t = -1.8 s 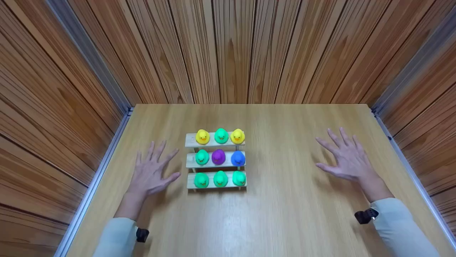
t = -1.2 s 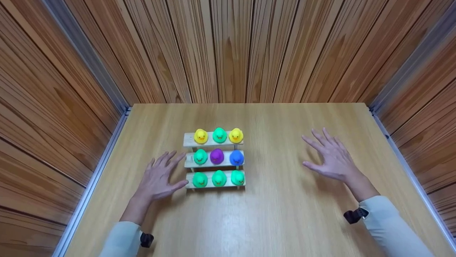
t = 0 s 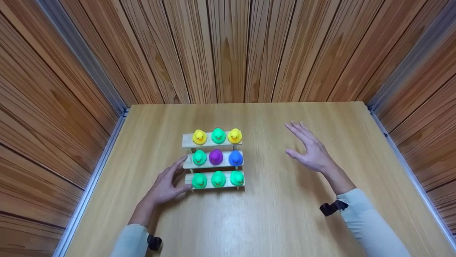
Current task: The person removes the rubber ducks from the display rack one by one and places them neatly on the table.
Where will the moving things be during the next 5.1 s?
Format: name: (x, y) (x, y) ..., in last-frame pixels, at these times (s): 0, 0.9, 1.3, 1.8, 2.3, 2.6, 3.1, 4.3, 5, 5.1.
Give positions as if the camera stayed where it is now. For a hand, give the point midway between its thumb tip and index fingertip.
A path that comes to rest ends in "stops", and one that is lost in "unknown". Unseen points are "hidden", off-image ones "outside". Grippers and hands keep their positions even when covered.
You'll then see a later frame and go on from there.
yellow rubber duck: (234, 136) (234, 136) (234, 136) (234, 136) (234, 135) (234, 136) (234, 136) (248, 132) (261, 128) (262, 128)
right hand: (290, 138) (262, 135) (251, 132) (240, 131) (237, 135) (236, 136) (236, 136) (250, 132) (264, 128) (266, 128)

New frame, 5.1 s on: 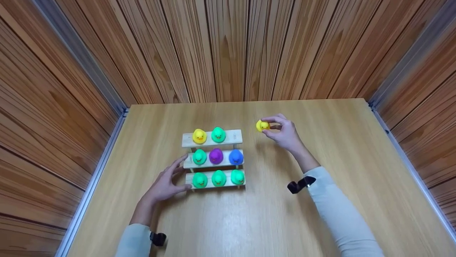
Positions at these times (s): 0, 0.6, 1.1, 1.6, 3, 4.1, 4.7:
yellow rubber duck: (262, 126) (265, 129) (267, 136) (267, 141) stops
right hand: (266, 126) (270, 130) (271, 137) (270, 141) (272, 139) (256, 133) (236, 131)

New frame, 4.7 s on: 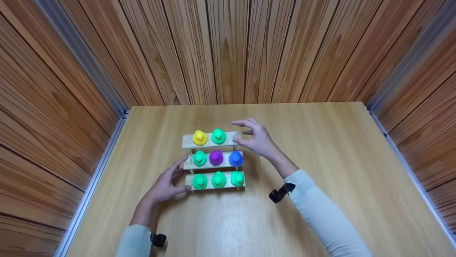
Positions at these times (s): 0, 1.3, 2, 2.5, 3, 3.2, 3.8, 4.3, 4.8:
green rubber duck: (219, 136) (218, 137) (218, 137) (221, 136) (233, 132) (237, 130) (257, 129) (268, 129) (277, 130)
right hand: (236, 132) (218, 137) (219, 136) (221, 135) (234, 132) (239, 130) (260, 129) (271, 129) (279, 130)

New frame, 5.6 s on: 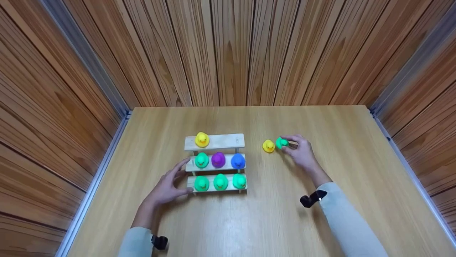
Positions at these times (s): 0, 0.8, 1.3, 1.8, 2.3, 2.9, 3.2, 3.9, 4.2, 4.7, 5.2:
right hand: (285, 143) (285, 147) (284, 146) (283, 145) (281, 139) (266, 132) (254, 131) (226, 130) (215, 131) (204, 137) (203, 140)

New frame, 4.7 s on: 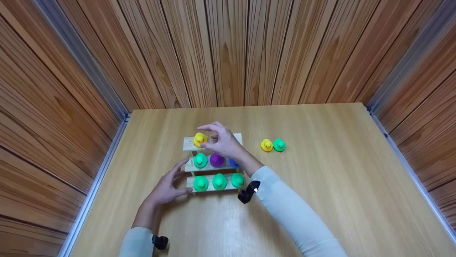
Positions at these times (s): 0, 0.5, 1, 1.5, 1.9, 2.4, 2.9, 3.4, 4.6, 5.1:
yellow rubber duck: (200, 140) (200, 140) (200, 141) (200, 142) (203, 141) (215, 139) (232, 134) (251, 132) (284, 134) (292, 140)
right hand: (203, 138) (201, 140) (201, 141) (201, 141) (205, 141) (217, 138) (235, 133) (255, 132) (289, 134) (296, 140)

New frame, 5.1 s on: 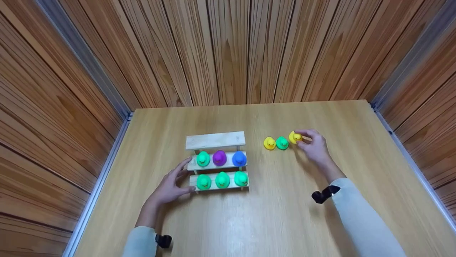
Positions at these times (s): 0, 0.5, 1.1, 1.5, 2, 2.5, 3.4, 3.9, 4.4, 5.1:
right hand: (299, 138) (301, 142) (300, 143) (298, 143) (299, 143) (299, 142) (287, 146) (268, 152) (250, 158) (239, 161)

